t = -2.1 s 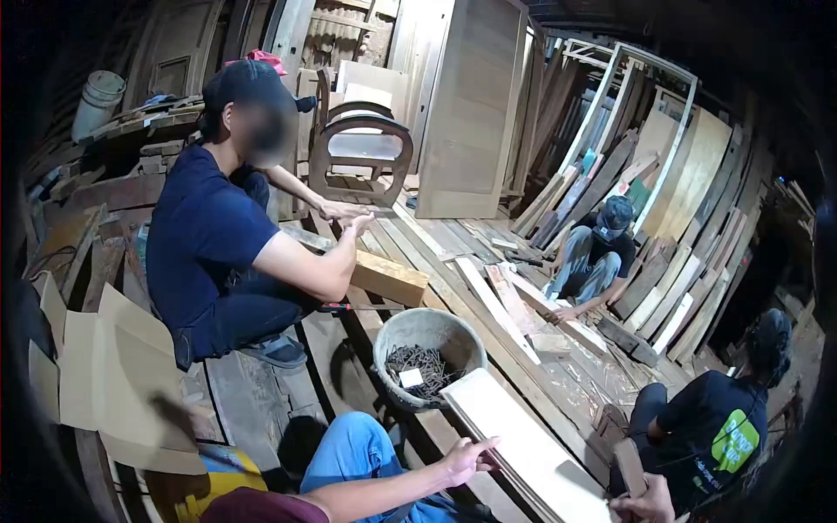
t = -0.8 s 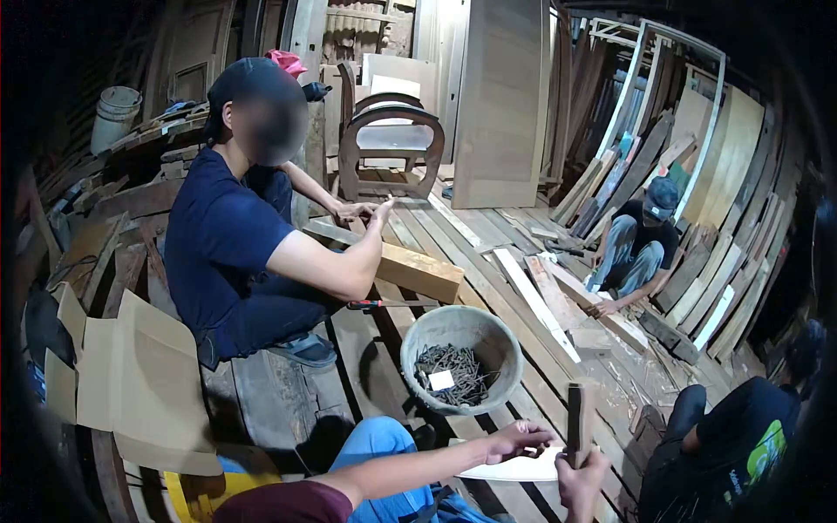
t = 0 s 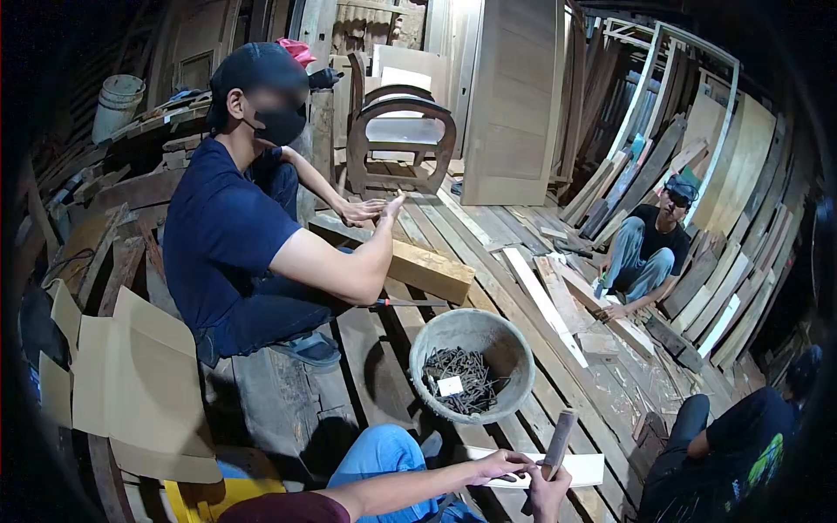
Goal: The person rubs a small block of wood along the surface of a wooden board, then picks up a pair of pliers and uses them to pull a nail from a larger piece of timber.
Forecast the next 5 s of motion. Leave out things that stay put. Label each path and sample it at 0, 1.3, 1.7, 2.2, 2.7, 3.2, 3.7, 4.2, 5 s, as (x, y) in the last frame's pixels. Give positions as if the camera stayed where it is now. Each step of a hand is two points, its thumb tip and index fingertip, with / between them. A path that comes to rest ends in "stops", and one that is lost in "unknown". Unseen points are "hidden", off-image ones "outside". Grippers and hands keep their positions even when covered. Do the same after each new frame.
pale flat wooden board: (530, 468) (529, 468) (529, 455) (532, 454) (540, 451) stops
small narrow brown wood block: (556, 451) (535, 471) (532, 465) (529, 467) (533, 463) (529, 463) (527, 454) (526, 452) (568, 447)
left hand: (530, 466)/(534, 468) (492, 488)/(509, 450) (497, 480)/(506, 442) (502, 478)/(507, 441) (504, 479)/(509, 441) (502, 477)/(509, 439) (501, 468)/(514, 440) (504, 474)/(513, 439) (505, 475)/(513, 440)
right hand: (533, 466)/(537, 468) (519, 481)/(542, 473) (522, 476)/(545, 462) (518, 476)/(539, 459) (521, 473)/(538, 460) (520, 472)/(539, 458) (512, 457)/(537, 443) (522, 457)/(538, 440) (565, 453)/(578, 433)

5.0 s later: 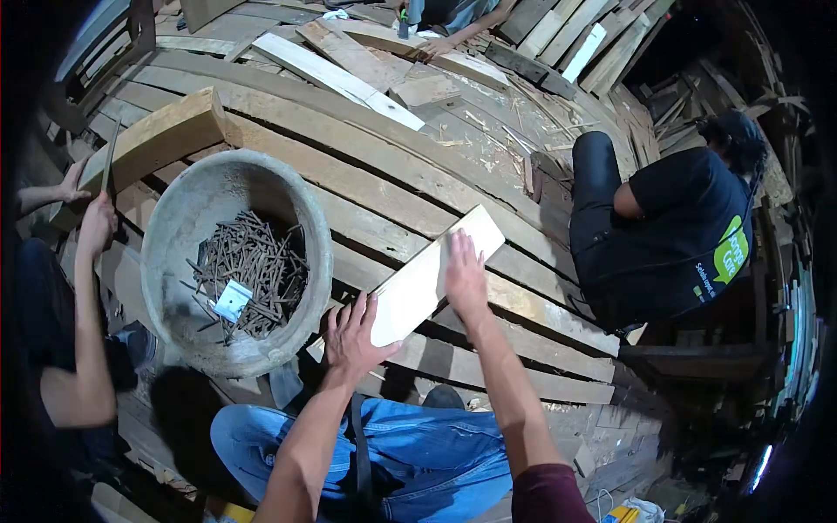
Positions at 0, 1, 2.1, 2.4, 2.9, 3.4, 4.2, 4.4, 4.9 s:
small narrow brown wood block: (452, 259) (429, 287) (470, 246) (397, 311) (414, 293) (407, 297) (407, 314) (411, 312) (416, 309)
right hand: (453, 267)/(456, 234) (433, 308)/(420, 271) (463, 250)/(470, 215) (401, 324)/(394, 288) (403, 301)/(399, 273) (407, 303)/(406, 271) (406, 327)/(414, 293) (408, 327)/(413, 292) (408, 321)/(418, 287)

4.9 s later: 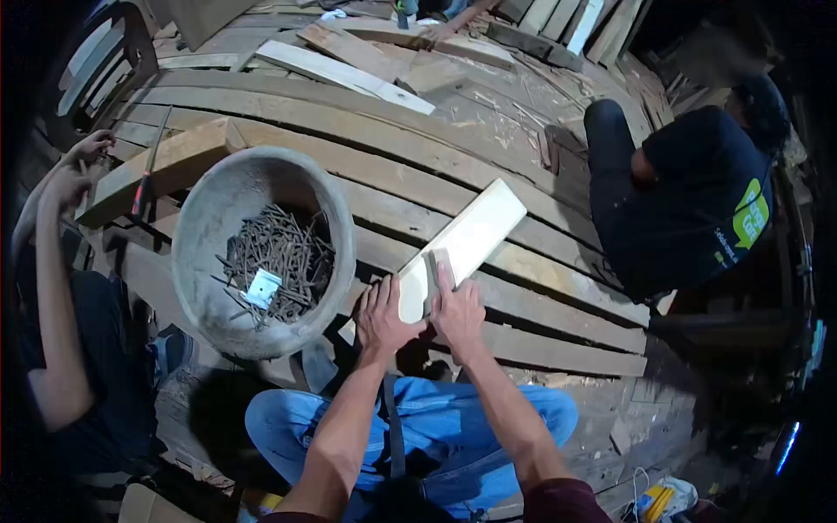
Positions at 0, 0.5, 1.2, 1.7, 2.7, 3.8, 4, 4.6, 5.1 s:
small narrow brown wood block: (442, 285) (443, 278) (424, 293) (443, 277) (479, 253) (510, 216) (496, 240) (489, 232) (486, 215)
right hand: (435, 297)/(443, 263) (437, 287)/(442, 257) (422, 305)/(417, 278) (443, 286)/(439, 256) (474, 243)/(483, 213) (503, 196)/(518, 177) (491, 223)/(502, 201) (481, 218)/(489, 192) (478, 198)/(490, 173)

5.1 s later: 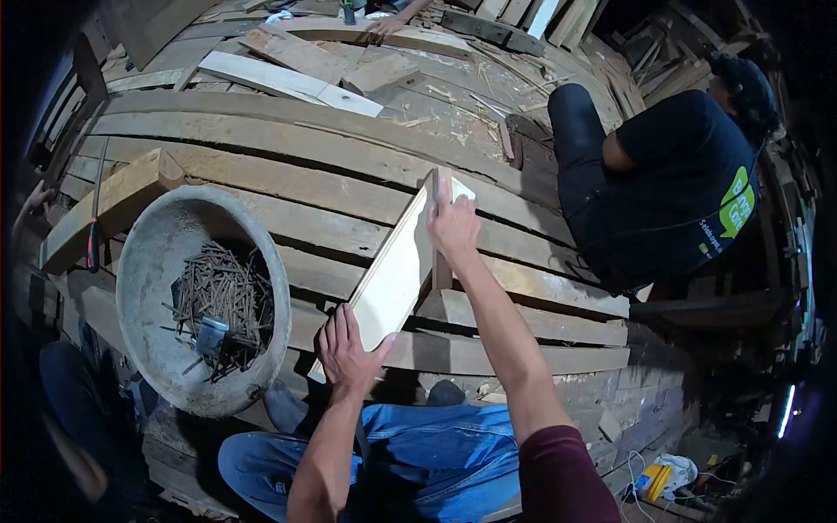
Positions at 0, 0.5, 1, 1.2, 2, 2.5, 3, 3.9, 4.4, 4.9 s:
small narrow brown wood block: (442, 225) (439, 223) (459, 225) (445, 263) (458, 228) (450, 235) (423, 267) (441, 203) (426, 252) (419, 282)
left hand: (389, 337)/(345, 303) (389, 336)/(345, 305) (379, 328)/(345, 303) (379, 329)/(344, 304) (378, 333)/(345, 307) (376, 335)/(345, 310) (369, 331)/(346, 308) (363, 328)/(346, 307) stops
right hand: (431, 207)/(444, 178) (427, 207)/(438, 177) (449, 208)/(460, 179) (434, 253)/(439, 219) (446, 215)/(459, 187) (445, 234)/(444, 201) (415, 263)/(414, 229) (435, 187)/(447, 161) (418, 244)/(420, 209) (409, 271)/(408, 236)

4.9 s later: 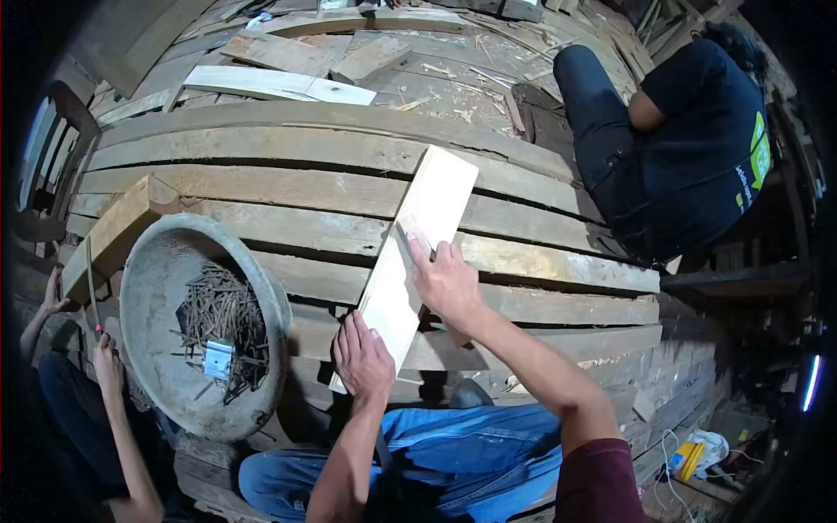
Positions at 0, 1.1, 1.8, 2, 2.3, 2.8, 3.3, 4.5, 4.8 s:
small narrow brown wood block: (430, 278) (436, 260) (410, 305) (417, 267) (418, 237) (430, 227) (416, 291) (425, 230) (432, 192)
right hand: (419, 268)/(412, 230) (424, 246)/(426, 211) (396, 298)/(385, 262) (406, 262)/(392, 226) (404, 223)/(401, 186) (416, 219)/(405, 182) (403, 282)/(397, 245) (412, 212)/(420, 175) (419, 171)/(434, 142)

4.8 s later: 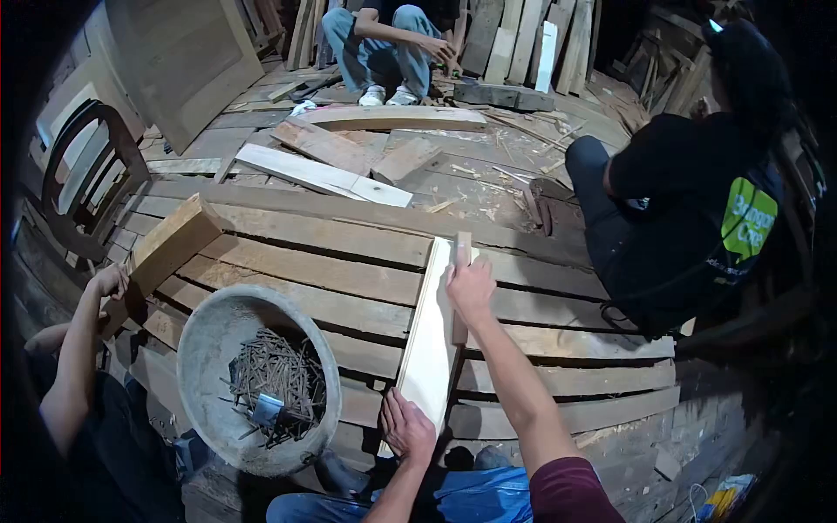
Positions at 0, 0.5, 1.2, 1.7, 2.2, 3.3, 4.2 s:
small narrow brown wood block: (462, 286) (462, 310) (455, 357) (448, 311) (455, 306) (441, 277) (460, 307)
right hand: (451, 268)/(463, 244) (453, 293)/(463, 266) (441, 347)/(443, 317) (440, 298)/(446, 269) (443, 293)/(449, 262) (430, 257)/(439, 233) (452, 290)/(460, 264)

